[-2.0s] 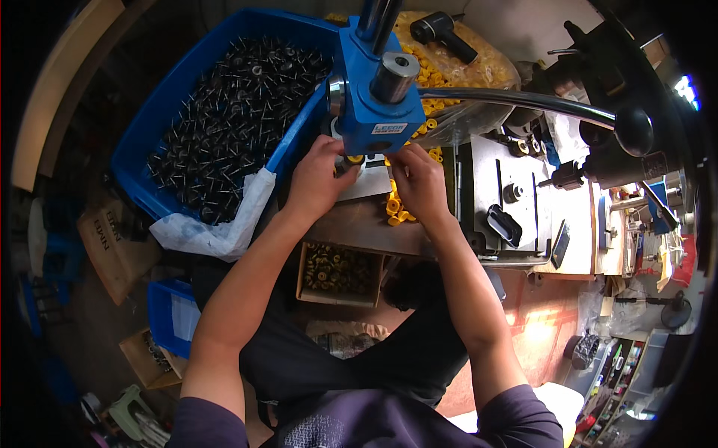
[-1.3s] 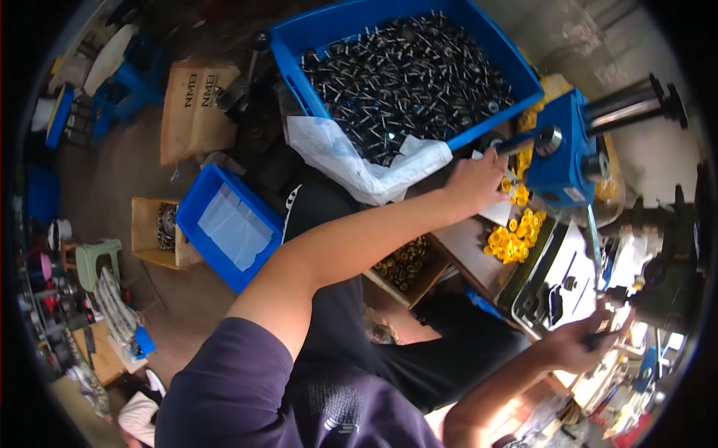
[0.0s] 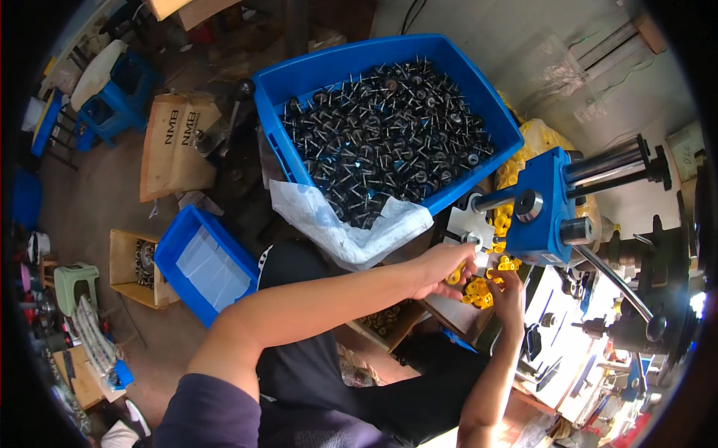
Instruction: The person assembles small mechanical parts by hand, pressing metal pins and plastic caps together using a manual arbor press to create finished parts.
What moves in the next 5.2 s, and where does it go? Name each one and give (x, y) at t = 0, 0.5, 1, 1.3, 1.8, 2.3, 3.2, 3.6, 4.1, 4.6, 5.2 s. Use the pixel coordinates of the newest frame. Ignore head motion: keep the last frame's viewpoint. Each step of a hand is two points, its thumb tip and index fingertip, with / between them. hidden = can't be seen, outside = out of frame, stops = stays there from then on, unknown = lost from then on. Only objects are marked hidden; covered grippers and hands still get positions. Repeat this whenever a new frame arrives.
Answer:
chrome press lever with black knob: (619, 284) (619, 284) (619, 284) (619, 284) (619, 284) (619, 284) (513, 295) (604, 295) (613, 271) stops
yellow plastic cap: hidden (499, 274) (497, 274) (503, 268) (465, 239) hidden hidden hidden (469, 225) (466, 224) (463, 220)
left hand: (478, 252)/(472, 268) (416, 176)/(418, 172) (419, 184)/(418, 179) (418, 173)/(417, 170) (462, 226)/(465, 222) (469, 233)/(470, 222) (470, 250)/(470, 222) (474, 244)/(471, 222) (477, 237)/(467, 223) (472, 235)/(464, 219) (468, 233)/(461, 218)
right hand: (491, 282)/(493, 274) (492, 276)/(495, 271) (496, 272)/(499, 267) (499, 267)/(502, 264) (476, 245)/(477, 242) (495, 251)/(495, 243) (504, 334)/(501, 318) (636, 363)/(643, 330) (501, 271)/(497, 260) (500, 266)/(499, 261) (498, 261)/(500, 249)

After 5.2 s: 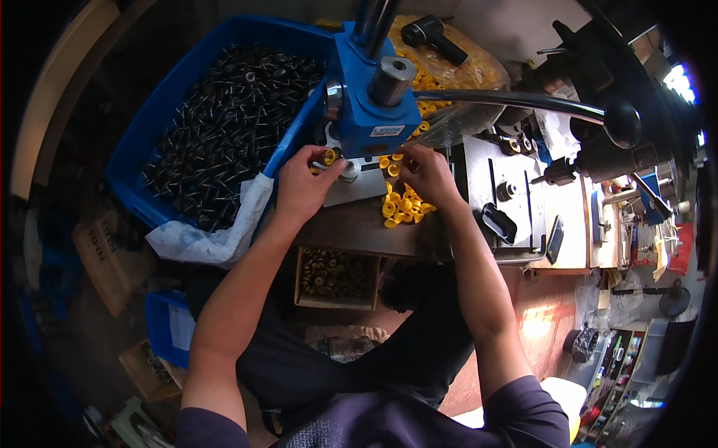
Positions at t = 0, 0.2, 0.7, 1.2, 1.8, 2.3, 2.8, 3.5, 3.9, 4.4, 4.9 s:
chrome press lever with black knob: (530, 100) (530, 100) (530, 100) (530, 100) (447, 193) (519, 127) (532, 103) stops
black rotor with metal pin: (328, 158) (328, 155) (338, 165) (349, 163) (356, 161) (352, 157) (352, 286) hidden hidden hidden hidden
black rotor with metal pin: hidden hidden hidden hidden hidden hidden hidden hidden hidden (276, 67) (331, 156)
yellow plastic cap: (330, 156) (332, 152) (341, 155) (350, 159) (357, 159) (353, 155) (353, 285) hidden hidden hidden hidden
yellow plastic cap: hidden (381, 164) (351, 171) hidden hidden hidden hidden hidden hidden hidden hidden
yellow plastic cap: hidden hidden hidden hidden hidden hidden hidden hidden hidden (385, 164) (347, 169)
left hand: (341, 163)/(329, 155) (340, 161)/(330, 155) (349, 164)/(339, 154) (361, 175)/(338, 144) (360, 175)/(344, 156) (360, 167)/(347, 150) (353, 297)/(358, 291) (372, 324)/(366, 309) (258, 77)/(253, 70) (266, 66)/(263, 62) (327, 159)/(332, 152)
right hand: (402, 169)/(398, 155) (372, 163)/(369, 156) (384, 169)/(374, 160) (631, 161)/(601, 86) (468, 241)/(453, 220) (637, 182)/(609, 123) (396, 165)/(393, 158) (400, 179)/(401, 180) (395, 176)/(393, 175) (389, 159)/(390, 151) (364, 175)/(364, 165)

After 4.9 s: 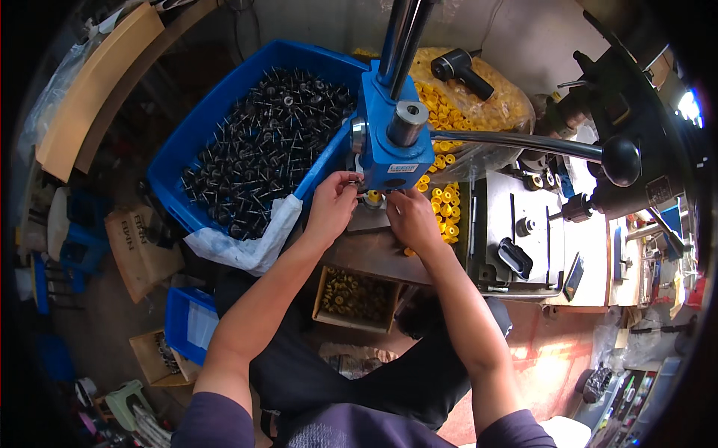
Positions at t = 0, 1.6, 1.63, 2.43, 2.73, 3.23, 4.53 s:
chrome press lever with black knob: (536, 142) (456, 225) (456, 227) (545, 138) (545, 138) (545, 138) (459, 228)
black rotor with metal pin: (359, 184) (378, 193) (375, 194) (360, 185) (355, 184) (368, 194) (384, 193)
yellow plastic cap: (374, 197) hidden hidden (365, 182) (358, 182) hidden (385, 191)
yellow plastic cap: hidden hidden hidden hidden (397, 197) (377, 201) hidden
left hand: (355, 187)/(361, 180) (383, 204)/(369, 184) (382, 204)/(367, 184) (376, 193)/(360, 178) (369, 190)/(354, 178) (376, 193)/(368, 182) (389, 203)/(374, 182)
right hand: (389, 204)/(389, 195) (477, 274)/(470, 250) (487, 278)/(477, 254) (434, 214)/(434, 203) (398, 202)/(406, 190) (394, 206)/(402, 191) (477, 277)/(470, 253)

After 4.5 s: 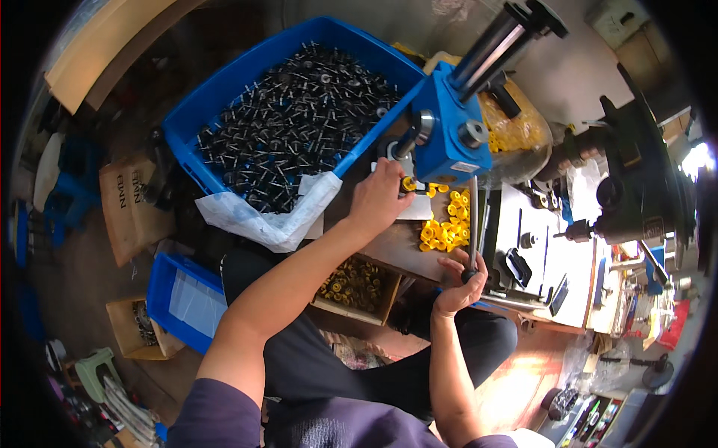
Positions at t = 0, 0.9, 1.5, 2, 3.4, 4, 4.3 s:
chrome press lever with black knob: (473, 228) (572, 167) (572, 167) (572, 167) (572, 167) (490, 232) (470, 226)
black rotor with metal pin: (407, 185) (392, 191) hidden hidden hidden hidden hidden
yellow plastic cap: (408, 183) (393, 190) hidden hidden hidden hidden hidden
left hand: (411, 195)/(399, 172) (383, 174)/(393, 175) (317, 79)/(318, 75) (392, 170)/(386, 165) (406, 190)/(396, 169) stops
right hand: (485, 276)/(478, 254) (435, 220)/(434, 216) (442, 212)/(443, 210) (421, 186)/(424, 179) (557, 195)/(543, 164) (518, 285)/(515, 258) (482, 269)/(477, 248)

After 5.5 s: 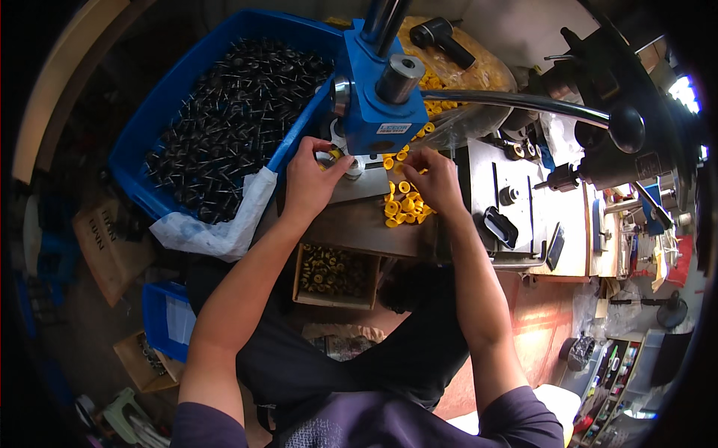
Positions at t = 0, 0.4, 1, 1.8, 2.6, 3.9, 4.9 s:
chrome press lever with black knob: (534, 102) (534, 102) (534, 102) (444, 195) (539, 106) stops
black rotor with metal pin: (330, 156) (335, 150) (358, 160) (363, 160) (351, 175) hidden hidden
black rotor with metal pin: hidden hidden hidden hidden hidden (345, 182) (351, 165)
yellow plastic cap: (335, 153) (338, 147) (360, 158) (364, 158) (352, 174) hidden hidden
left hand: (348, 157)/(329, 147) (346, 156)/(336, 149) (363, 171)/(350, 149) (370, 171)/(351, 152) (350, 159)/(355, 172) (336, 179)/(341, 171) (348, 164)/(346, 156)
right hand: (405, 172)/(407, 166) (370, 167)/(365, 160) (417, 152)/(414, 145) (465, 246)/(447, 223) (421, 182)/(419, 171) (366, 160)/(368, 156) (380, 171)/(377, 165)

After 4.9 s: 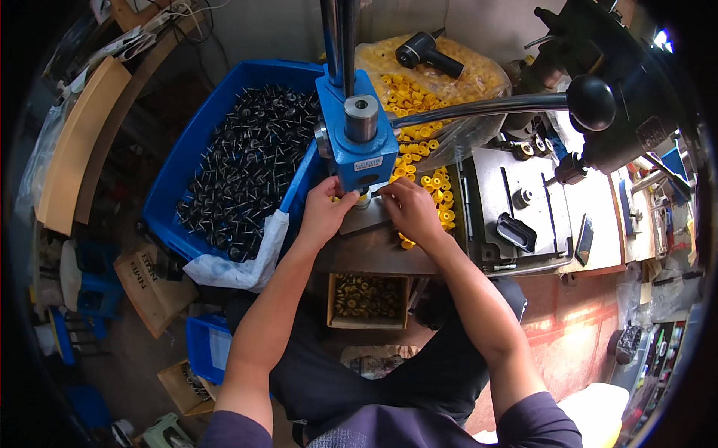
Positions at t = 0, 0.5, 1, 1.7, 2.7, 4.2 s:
chrome press lever with black knob: (505, 104) (499, 103) (449, 207) (515, 105) (515, 105) (479, 196)
black rotor with metal pin: (359, 196) (362, 191) (365, 191) (344, 182) (345, 194) (363, 191)
yellow plastic cap: hidden hidden hidden (431, 185) (362, 198) hidden
left hand: (356, 196)/(353, 189) (369, 203)/(352, 182) (372, 202)/(352, 187) (355, 189)/(338, 179) (356, 191)/(348, 184) (370, 197)/(356, 180)
right hand: (387, 198)/(384, 193) (628, 69)/(577, 25) (471, 256)/(460, 235) (435, 189)/(427, 180) (391, 194)/(385, 185) (541, 262)/(512, 234)

